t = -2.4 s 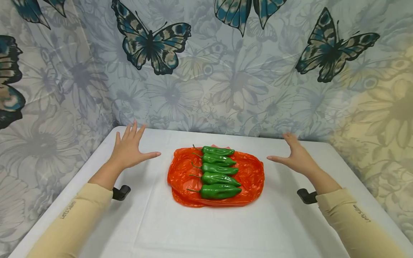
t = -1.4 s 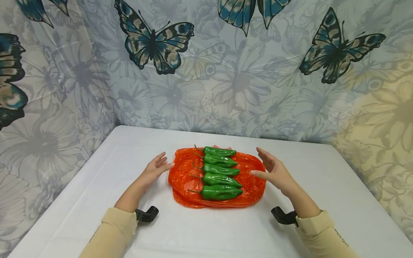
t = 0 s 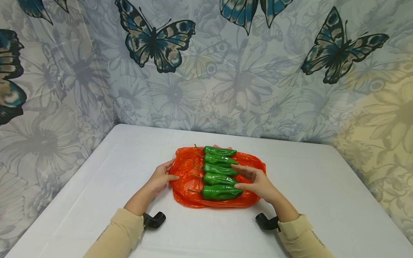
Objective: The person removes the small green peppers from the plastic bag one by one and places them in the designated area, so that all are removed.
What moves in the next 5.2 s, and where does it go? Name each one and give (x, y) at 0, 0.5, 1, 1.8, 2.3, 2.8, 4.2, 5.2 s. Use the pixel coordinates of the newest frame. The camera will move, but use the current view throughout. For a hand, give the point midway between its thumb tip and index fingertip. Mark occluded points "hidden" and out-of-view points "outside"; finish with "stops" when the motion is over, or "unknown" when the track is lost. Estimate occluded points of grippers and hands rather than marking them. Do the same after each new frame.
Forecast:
green pepper: (221, 192) (221, 192) (221, 192) (221, 192) (220, 192) (220, 193) (227, 183) (239, 173)
right hand: (240, 177) (237, 184) (237, 187) (237, 191) (236, 192) (236, 194) (244, 181) (257, 172)

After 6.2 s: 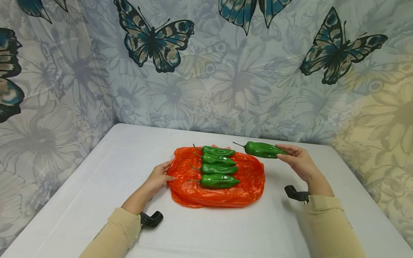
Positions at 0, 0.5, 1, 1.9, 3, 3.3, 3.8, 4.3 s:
green pepper: (263, 150) (275, 141) (280, 137) (278, 147) (275, 150) (276, 151) (274, 151) (272, 151)
right hand: (283, 151) (297, 148) (302, 147) (301, 150) (298, 154) (299, 153) (297, 151) (301, 147)

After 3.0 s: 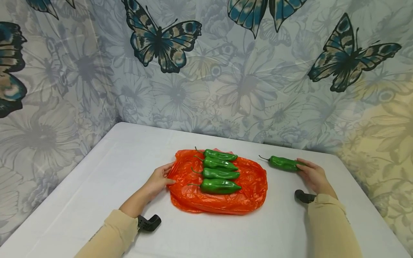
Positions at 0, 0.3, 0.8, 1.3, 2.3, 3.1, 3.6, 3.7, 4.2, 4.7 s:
right hand: (303, 162) (303, 160) (302, 158) (306, 155) (314, 154) (301, 152) (290, 152) (287, 153) (267, 157) (252, 158)

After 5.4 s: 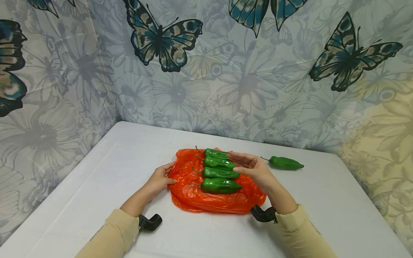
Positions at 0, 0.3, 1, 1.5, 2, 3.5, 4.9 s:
green pepper: (221, 186) (221, 186) (221, 186) (220, 186) (219, 190) (224, 176) (258, 166)
right hand: (237, 163) (234, 169) (232, 179) (232, 185) (232, 190) (240, 174) (274, 166)

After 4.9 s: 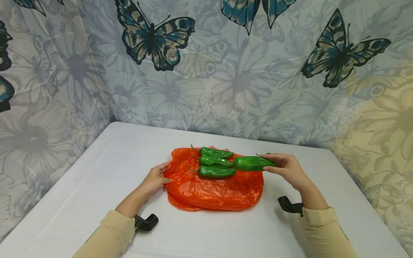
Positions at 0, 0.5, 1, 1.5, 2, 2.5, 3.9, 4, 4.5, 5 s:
green pepper: (253, 163) (266, 165) (275, 166) (283, 166) (287, 169) (288, 170) (286, 173) stops
right hand: (268, 163) (280, 165) (290, 166) (297, 168) (302, 170) (303, 172) (298, 174) (298, 174) (299, 173) (304, 165)

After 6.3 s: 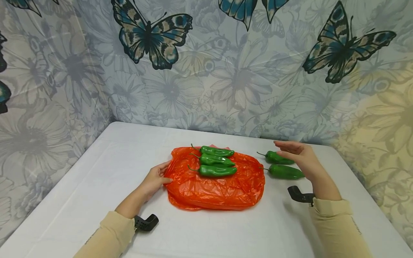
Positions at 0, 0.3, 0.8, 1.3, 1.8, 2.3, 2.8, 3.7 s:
right hand: (282, 148) (277, 147) (264, 147) (247, 144) (236, 145) (230, 157) (230, 166) (228, 173)

